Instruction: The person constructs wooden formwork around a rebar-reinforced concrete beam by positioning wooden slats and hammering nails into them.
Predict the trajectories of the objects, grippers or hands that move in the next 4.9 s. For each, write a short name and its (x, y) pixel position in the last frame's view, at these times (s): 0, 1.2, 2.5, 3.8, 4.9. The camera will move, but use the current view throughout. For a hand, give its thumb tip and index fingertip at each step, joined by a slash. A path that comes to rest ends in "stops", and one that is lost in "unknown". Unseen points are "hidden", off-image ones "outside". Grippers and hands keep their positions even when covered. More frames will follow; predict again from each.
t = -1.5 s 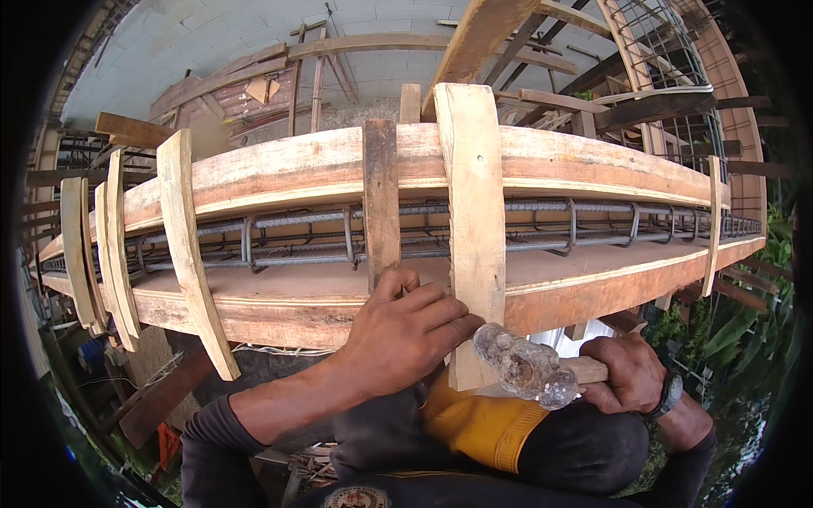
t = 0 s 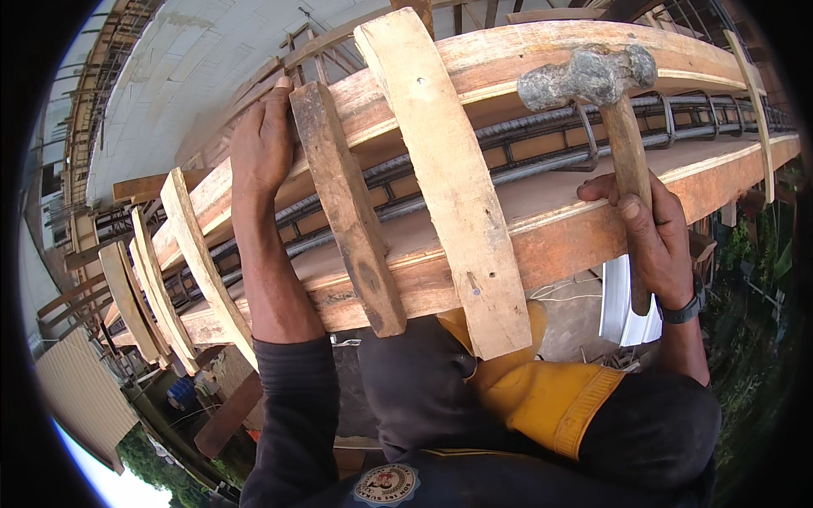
ball-peen hammer with wooden handle: (620, 133) (603, 134) (747, 383) (592, 277) (589, 289)
left hand: (280, 88)/(282, 91) (295, 82)/(293, 109) (316, 69)/(320, 102) (296, 83)/(300, 112) (303, 84)/(306, 118)
right hand: (627, 201)/(603, 174) (616, 200)/(592, 180) (669, 390)/(676, 321) (626, 341)/(627, 295) (614, 340)/(617, 299)

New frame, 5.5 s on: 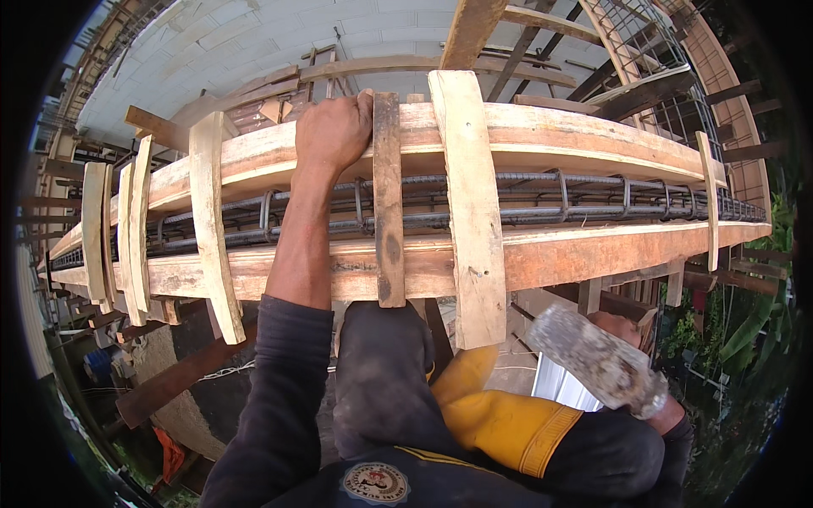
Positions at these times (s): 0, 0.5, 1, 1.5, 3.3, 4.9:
ball-peen hammer with wooden handle: (602, 356) (620, 308) (530, 306) (653, 354) (630, 191) (628, 193)
left hand: (367, 92)/(352, 119) (369, 91)/(354, 123) (374, 90)/(358, 122) (374, 90)/(363, 123) (345, 93)/(342, 102) (318, 100)/(322, 120)
right hand: (560, 348)/(569, 325) (603, 355)/(601, 331) (560, 345)/(566, 317) (569, 341)/(568, 308) (617, 234)/(615, 220) (619, 238)/(621, 217)

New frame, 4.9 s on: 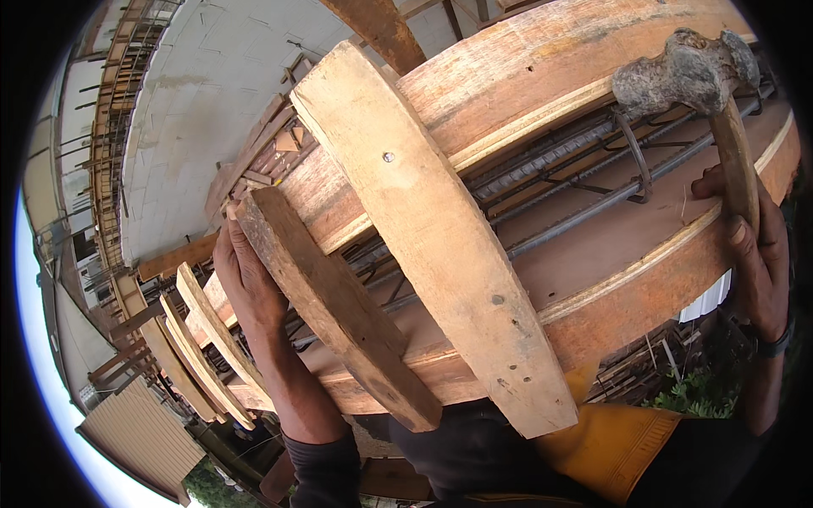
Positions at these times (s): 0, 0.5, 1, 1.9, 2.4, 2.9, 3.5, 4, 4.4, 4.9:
ball-peen hammer with wooden handle: (722, 121) (707, 116) (694, 113) (624, 351) (612, 359) (608, 368) (613, 364) (611, 381) (618, 354) (742, 331)
left hand: (227, 217)/(260, 214) (224, 263)/(205, 233) (186, 235)/(263, 201) (255, 182)/(271, 208) (259, 182)/(274, 204) (260, 185)/(274, 209) (263, 183)/(276, 206) (265, 187)/(277, 208) (264, 181)/(279, 206) (257, 173)/(285, 203)

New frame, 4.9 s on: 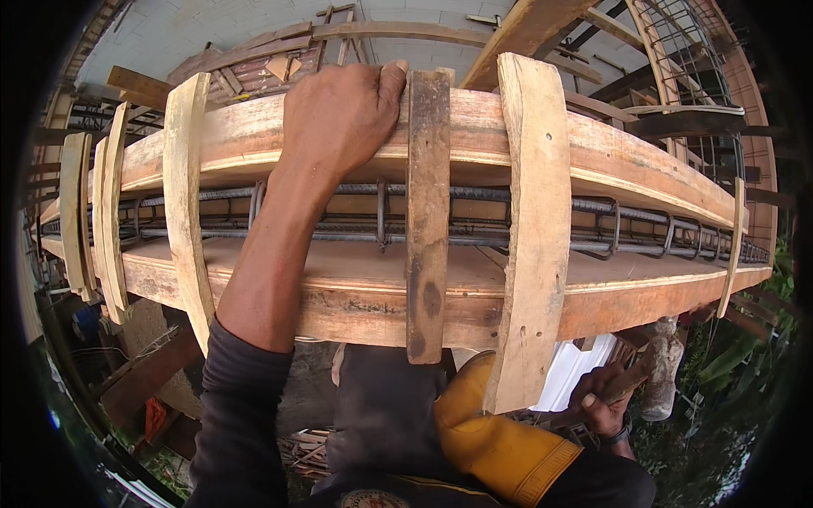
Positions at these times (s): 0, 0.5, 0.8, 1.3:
ball-peen hammer with wooden handle: (643, 368) (606, 349) (647, 328) (661, 293)
wide pale wooden slat: (539, 229) (552, 227) (569, 213) (543, 218)
right hand: (581, 401)/(596, 385) (556, 392)/(574, 348) (604, 359)/(622, 335) (629, 327)/(646, 311)

